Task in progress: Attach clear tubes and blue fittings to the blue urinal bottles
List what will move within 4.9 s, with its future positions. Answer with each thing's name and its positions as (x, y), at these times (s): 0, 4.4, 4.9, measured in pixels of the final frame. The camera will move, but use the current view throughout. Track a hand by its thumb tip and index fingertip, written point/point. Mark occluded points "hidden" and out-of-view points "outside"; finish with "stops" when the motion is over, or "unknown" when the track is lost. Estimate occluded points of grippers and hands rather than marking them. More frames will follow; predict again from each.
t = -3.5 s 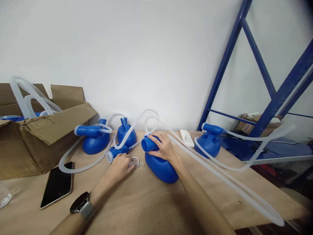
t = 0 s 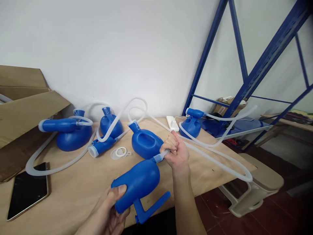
blue urinal bottle: (147, 143) (155, 149) (158, 151)
blue funnel fitting with handle: (137, 183) (121, 167) (121, 167)
long clear tube: (225, 157) (190, 152) (190, 152)
white plastic ring: (132, 122) (132, 122) (138, 137)
left hand: (125, 184)/(125, 193) (130, 129)/(131, 119) (143, 140)/(134, 142)
right hand: (170, 130)/(178, 146) (150, 141)/(146, 133) unknown

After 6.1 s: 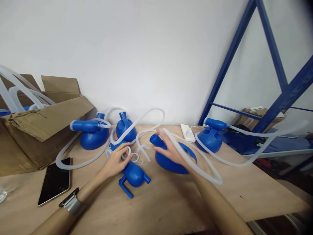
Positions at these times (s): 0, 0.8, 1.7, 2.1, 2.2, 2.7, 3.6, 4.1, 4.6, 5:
blue funnel fitting with handle: (134, 174) (133, 173) (133, 174) (132, 173) (132, 175) (134, 173) (135, 171) (127, 168) (125, 186) (125, 186)
white plastic ring: (127, 152) hidden (122, 166) (121, 163) (122, 164) (123, 164) (123, 164) (119, 180) (114, 202) (114, 202)
left hand: (133, 153)/(127, 158) (122, 155)/(133, 156) (123, 154)/(133, 157) (119, 149)/(131, 155) (120, 150)/(132, 156) (125, 152)/(133, 155) (129, 161)/(135, 157) (124, 154)/(124, 158) (142, 162)/(144, 160) (130, 169)/(139, 163)
right hand: (154, 149)/(153, 131) (135, 184)/(130, 161) (135, 185)/(130, 162) (134, 185)/(129, 162) (134, 187)/(129, 164) (135, 183)/(131, 161) (132, 180)/(130, 162) (133, 171)/(132, 161) (142, 157)/(138, 153) (140, 171)/(134, 159)

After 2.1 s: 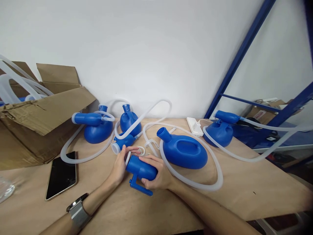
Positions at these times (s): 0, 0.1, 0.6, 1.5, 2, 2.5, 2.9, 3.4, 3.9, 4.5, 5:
blue funnel fitting with handle: (141, 169) (141, 171) (143, 169) (144, 168) (135, 164) (134, 183) stops
white plastic ring: (128, 158) (129, 159) (130, 160) (131, 160) (128, 177) (124, 199) stops
white plastic ring: (140, 151) (140, 151) (140, 151) (140, 151) (140, 151) (141, 150) (142, 149) (143, 147) (144, 138) (160, 131) (161, 132)
left hand: (126, 144)/(138, 149) (127, 144)/(139, 150) (131, 147)/(139, 150) (136, 156)/(142, 152) (130, 148)/(130, 153) (151, 158)/(152, 155) (137, 164)/(146, 158) (154, 151)/(150, 146) (151, 133)/(152, 136) (170, 132)/(167, 128) (169, 134)/(169, 129)
right hand: (143, 181)/(137, 157) (143, 182)/(136, 159) (144, 179)/(138, 156) (141, 176)/(138, 157) (141, 166)/(139, 156) (150, 151)/(145, 147) (147, 165)/(141, 153) (151, 151)/(147, 143) (179, 137)/(175, 129) (189, 143)/(187, 141) (189, 143)/(188, 142)

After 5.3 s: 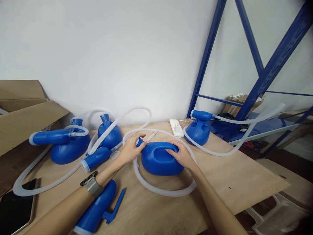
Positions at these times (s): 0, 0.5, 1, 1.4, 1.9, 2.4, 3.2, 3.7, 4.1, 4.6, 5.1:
blue funnel fitting with handle: (98, 208) (98, 208) (98, 208) (98, 208) (100, 197) (120, 165) (114, 176) (110, 177) (117, 171) (120, 163) (115, 166)
white plastic ring: (82, 231) (82, 231) (82, 231) (82, 231) (82, 213) (106, 165) (96, 175) (90, 178) (100, 172) (107, 160) (104, 164)
translucent round lid: (115, 155) (115, 155) (115, 156) (116, 156) (110, 164) (99, 164) (99, 172) (94, 176) (103, 171) (109, 158) (105, 162)
left hand: (145, 141)/(146, 136) (145, 144)/(149, 136) (144, 144)/(145, 132) (119, 164)/(121, 159) (110, 166)/(106, 171) (94, 163)/(101, 153) (103, 169)/(108, 160) (108, 174)/(103, 157) (106, 168)/(108, 155) (104, 180)/(105, 179) (109, 177)/(102, 181)
right hand: (166, 148)/(165, 146) (165, 148)/(165, 146) (166, 148)/(165, 146) (167, 147)/(169, 137) (107, 219)/(99, 191) (117, 183)/(120, 159) (112, 178)/(120, 158) (107, 186)/(114, 165) (114, 177)/(120, 162) (123, 161)/(125, 154) (122, 166)/(120, 156)

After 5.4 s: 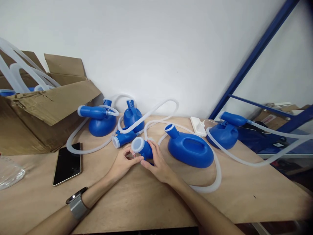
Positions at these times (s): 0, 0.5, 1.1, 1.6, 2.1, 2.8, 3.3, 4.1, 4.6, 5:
blue funnel fitting with handle: (144, 149) (143, 150) (144, 151) (144, 152) (145, 153) (140, 152) (134, 148) (132, 146) stops
long clear tube: (219, 172) (219, 172) (219, 172) (219, 172) (219, 172) (219, 172) (219, 172) (255, 190) (233, 191) (243, 190)
white plastic ring: (138, 145) (136, 147) (138, 147) (138, 148) (141, 149) (129, 150) (123, 146) hidden hidden hidden
translucent round lid: (137, 144) (136, 146) (138, 146) (138, 147) (141, 148) (128, 150) (122, 146) hidden hidden hidden
left hand: (144, 156)/(132, 158) (143, 156)/(133, 158) (144, 158)/(135, 163) (143, 160)/(137, 163) (143, 161)/(136, 162) (138, 152)/(132, 144) (131, 145)/(126, 142) (122, 138)/(124, 139) (125, 139)/(126, 141) (122, 138)/(124, 139)
right hand: (141, 162)/(147, 140) (139, 164)/(147, 140) (139, 166)/(146, 140) (142, 166)/(146, 141) (144, 167)/(147, 140) (148, 152)/(150, 139) (153, 154)/(150, 144) (206, 213)/(185, 183) (152, 158)/(154, 149) (168, 155)/(160, 152)

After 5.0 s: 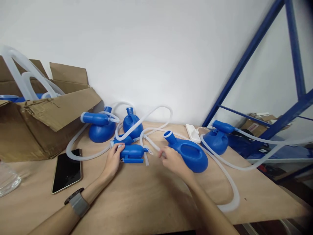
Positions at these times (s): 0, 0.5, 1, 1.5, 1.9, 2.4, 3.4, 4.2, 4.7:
blue funnel fitting with handle: (132, 152) (130, 148) (129, 152) (128, 155) (138, 170) (142, 170) hidden (131, 155) (131, 157)
long clear tube: (235, 191) (231, 194) (247, 192) (249, 194) (248, 192) (244, 195) (249, 195) (253, 194) (248, 191)
left hand: (124, 144)/(125, 145) (119, 141)/(120, 141) (120, 143)/(123, 143) (120, 144)/(126, 142) (133, 154)/(138, 148) (135, 154)/(139, 148) unknown
right hand: (167, 160)/(159, 158) (198, 165)/(198, 170) (191, 163)/(185, 158) (184, 164)/(171, 154) (174, 167)/(160, 155) (143, 155)/(138, 144) (153, 149)/(149, 150) (152, 155)/(148, 152) (151, 157)/(146, 154)

